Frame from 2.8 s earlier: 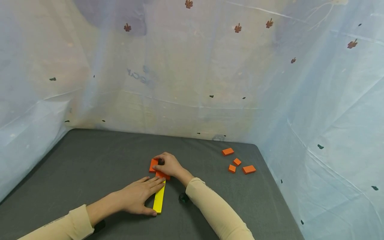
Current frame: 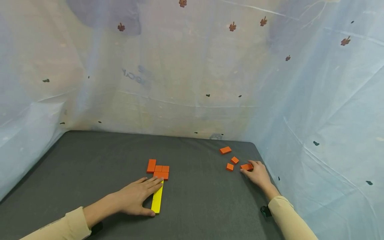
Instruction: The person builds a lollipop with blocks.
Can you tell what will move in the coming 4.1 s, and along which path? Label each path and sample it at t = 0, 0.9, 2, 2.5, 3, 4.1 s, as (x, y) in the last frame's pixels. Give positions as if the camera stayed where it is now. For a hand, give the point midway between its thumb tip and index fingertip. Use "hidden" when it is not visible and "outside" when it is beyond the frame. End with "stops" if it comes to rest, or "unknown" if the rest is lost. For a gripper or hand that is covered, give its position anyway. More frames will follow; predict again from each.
orange rectangular block: (247, 167) (246, 167) (215, 159) (193, 161) (181, 165) (173, 167)
right hand: (243, 166) (243, 167) (211, 159) (190, 162) (177, 165) (169, 168)

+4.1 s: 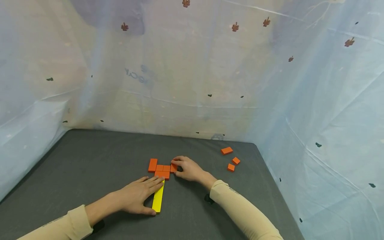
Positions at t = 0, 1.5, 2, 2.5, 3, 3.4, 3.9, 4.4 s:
small orange square block: (231, 167) (231, 167) (231, 167) (231, 167) (231, 167) (227, 166) (214, 158) (194, 153)
right hand: (170, 168) (188, 157) (218, 159) (228, 167) (228, 167) (225, 166) (210, 159) (190, 154)

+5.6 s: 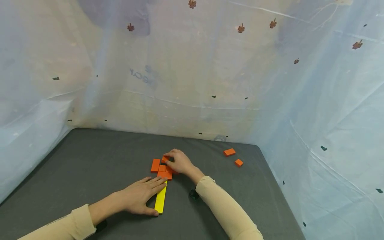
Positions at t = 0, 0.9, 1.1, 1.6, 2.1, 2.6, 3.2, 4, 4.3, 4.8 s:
right hand: (161, 159) (162, 159) (163, 159) (162, 161) (161, 161) (161, 162) (174, 154) (225, 158) (236, 160) (237, 163)

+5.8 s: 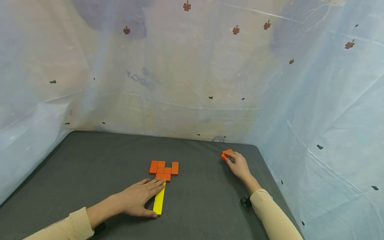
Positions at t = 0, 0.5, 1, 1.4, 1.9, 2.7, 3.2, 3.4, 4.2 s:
small orange square block: (224, 157) (206, 154) (185, 156) (173, 160) (169, 162) stops
right hand: (223, 157) (203, 155) (183, 157) (171, 161) (166, 163) (165, 165) (167, 164) (171, 161) (210, 153)

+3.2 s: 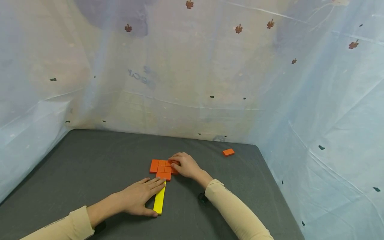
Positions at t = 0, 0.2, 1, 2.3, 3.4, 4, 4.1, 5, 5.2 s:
orange rectangular block: (229, 152) (229, 152) (229, 152) (227, 155) (205, 149) (183, 148) (180, 149) (166, 156) (166, 156)
right hand: (167, 163) (172, 160) (210, 153) (224, 155) (203, 149) (180, 149) (177, 150) (163, 157) (163, 158)

